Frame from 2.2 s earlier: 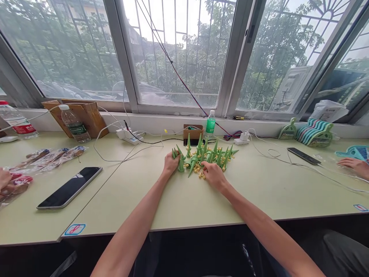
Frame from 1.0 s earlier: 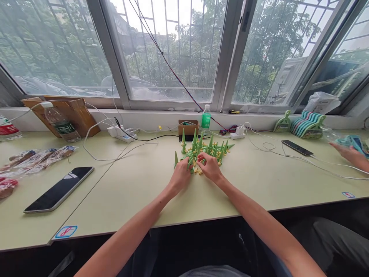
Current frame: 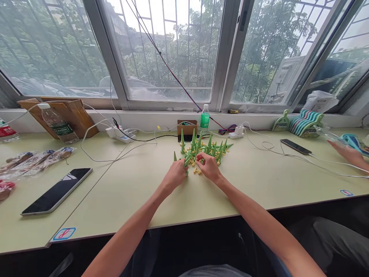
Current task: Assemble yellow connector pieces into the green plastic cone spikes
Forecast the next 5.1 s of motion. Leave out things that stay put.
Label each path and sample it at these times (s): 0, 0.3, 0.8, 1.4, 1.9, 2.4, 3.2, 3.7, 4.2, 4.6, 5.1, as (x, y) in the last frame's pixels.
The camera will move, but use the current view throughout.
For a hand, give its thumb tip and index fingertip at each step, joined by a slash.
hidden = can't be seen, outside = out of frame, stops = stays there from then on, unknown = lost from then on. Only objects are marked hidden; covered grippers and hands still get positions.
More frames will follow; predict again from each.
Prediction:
green plastic cone spike: (186, 162) (188, 162) (187, 161) (177, 158) (185, 171) (193, 172) (197, 173) (192, 164) stops
left hand: (186, 168)/(187, 169) (188, 167)/(190, 168) (190, 162)/(191, 165) (184, 152)/(186, 155) (191, 164)/(190, 173) (200, 169)/(195, 176) (200, 176)/(196, 176) (194, 164)/(193, 164) (194, 165)/(192, 165) stops

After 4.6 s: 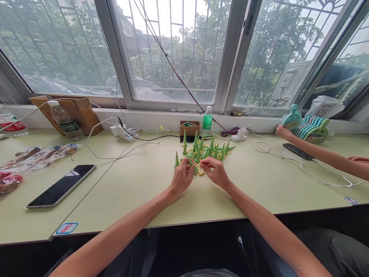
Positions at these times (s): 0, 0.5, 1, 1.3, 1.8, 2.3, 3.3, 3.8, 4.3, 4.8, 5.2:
green plastic cone spike: (191, 164) (192, 164) (193, 164) (194, 164) (193, 165) (202, 163) (199, 167) (203, 161) (201, 167) stops
left hand: (195, 165)/(193, 166) (195, 166)/(192, 167) (197, 168)/(194, 168) (198, 169)/(195, 170) (197, 168)/(195, 167) (192, 164)/(193, 171) (199, 171)/(198, 167) (197, 166)/(196, 171) (198, 166)/(199, 179) (199, 168)/(199, 176) (200, 173)/(203, 165)
right hand: (201, 165)/(200, 166) (201, 165)/(200, 167) (201, 165)/(204, 172) (201, 164)/(209, 173) (200, 166)/(203, 172) (208, 160)/(208, 162) (205, 162)/(208, 170) (208, 160)/(209, 168) (207, 163)/(208, 170) stops

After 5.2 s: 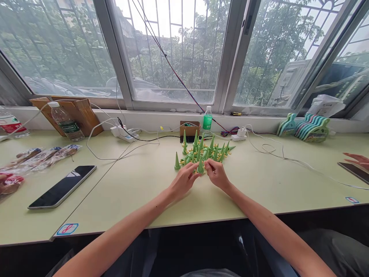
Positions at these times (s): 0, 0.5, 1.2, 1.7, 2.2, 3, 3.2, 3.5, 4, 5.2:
green plastic cone spike: (201, 166) (203, 163) (203, 174) (200, 167) (201, 166) (201, 165) (201, 167) (203, 167) (200, 166) (198, 162)
left hand: (200, 173)/(204, 166) (197, 168)/(197, 166) (201, 170)/(198, 177) (200, 171)/(201, 168) (196, 163)/(198, 175) (202, 172)/(203, 168) (199, 171)/(204, 165) (198, 170)/(205, 164) (201, 170)/(200, 173) (199, 167)/(200, 170)

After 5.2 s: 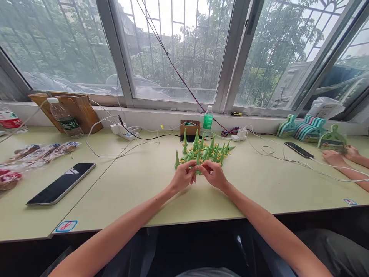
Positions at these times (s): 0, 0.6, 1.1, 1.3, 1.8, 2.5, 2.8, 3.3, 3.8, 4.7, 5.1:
green plastic cone spike: (198, 162) (198, 162) (198, 162) (198, 162) (197, 161) (191, 169) stops
left hand: (199, 166)/(200, 169) (201, 169)/(201, 173) (201, 169)/(198, 174) (201, 169)/(198, 174) (200, 167)/(198, 172) (194, 172)/(192, 172) (193, 172)/(193, 170) (193, 173)/(194, 164) (195, 174)/(196, 165) stops
right hand: (200, 166)/(205, 172) (195, 176)/(204, 177) (195, 177)/(205, 179) (195, 177)/(205, 179) (196, 173)/(205, 175) (201, 167)/(200, 169) (200, 169)/(197, 165) (201, 169)/(195, 164) (200, 168)/(198, 168) (203, 168)/(201, 165) (206, 169)/(205, 171)

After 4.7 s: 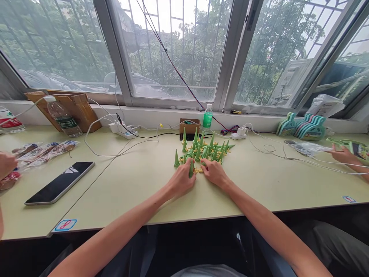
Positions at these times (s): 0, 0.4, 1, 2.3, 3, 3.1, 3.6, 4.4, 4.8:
right hand: (203, 166)/(201, 163) (205, 167)/(204, 169) (202, 165)/(201, 167) (200, 166)/(198, 168) (200, 165)/(199, 166) (200, 165)/(199, 167) (200, 164)/(204, 170) (201, 165)/(200, 167) (200, 164)/(207, 171)

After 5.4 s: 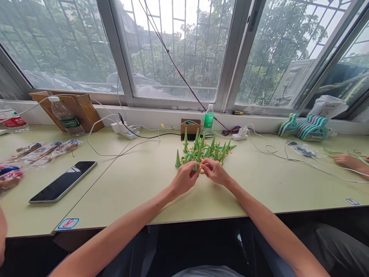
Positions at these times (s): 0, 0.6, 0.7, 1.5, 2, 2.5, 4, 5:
right hand: (201, 166)/(203, 170) (201, 166)/(203, 170) (201, 167)/(200, 168) (201, 165)/(206, 172) (201, 165)/(208, 173) (201, 167)/(203, 172) (202, 163)/(206, 172) (201, 164)/(210, 172)

